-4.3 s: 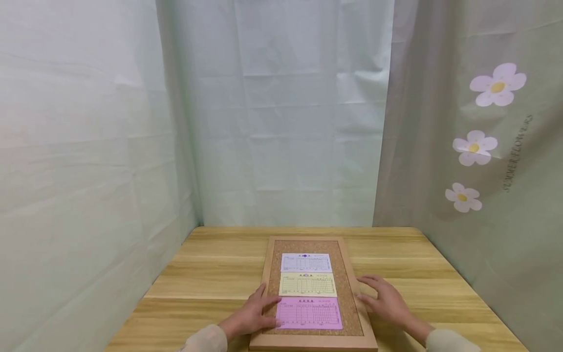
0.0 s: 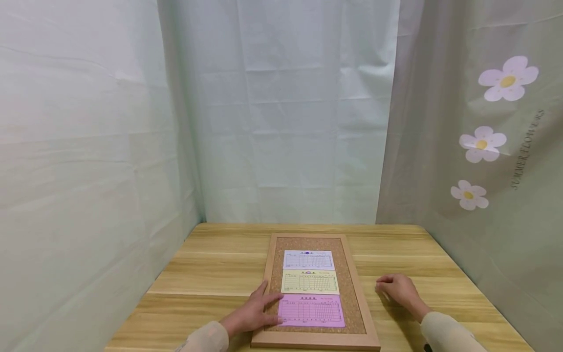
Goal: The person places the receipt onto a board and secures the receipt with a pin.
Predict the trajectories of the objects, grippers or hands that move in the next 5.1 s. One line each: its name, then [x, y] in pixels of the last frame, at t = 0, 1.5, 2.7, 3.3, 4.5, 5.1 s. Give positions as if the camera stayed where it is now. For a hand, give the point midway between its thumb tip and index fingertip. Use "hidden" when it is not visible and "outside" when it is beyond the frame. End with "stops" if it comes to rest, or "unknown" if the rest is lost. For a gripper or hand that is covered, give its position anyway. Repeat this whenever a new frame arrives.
small pale green push pin: hidden [378, 273] [350, 274] [343, 276] [323, 283] [316, 286]
right hand: [369, 285] [370, 276] [341, 277] [334, 280] [313, 285] [306, 290]

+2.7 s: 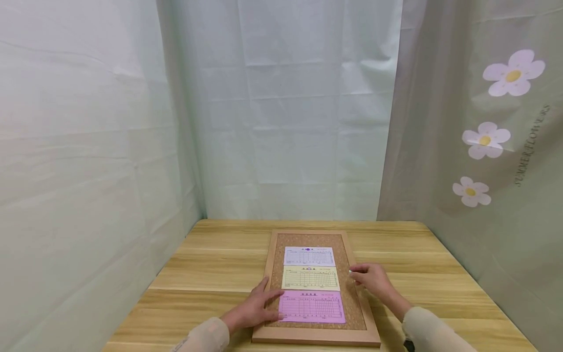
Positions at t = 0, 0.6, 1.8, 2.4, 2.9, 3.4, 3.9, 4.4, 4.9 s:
small pale green push pin: [350, 271] [344, 273] [323, 279] [316, 282] [312, 286] [310, 289] stops
right hand: [342, 273] [335, 276] [313, 281] [306, 286] [302, 290] [299, 293] stops

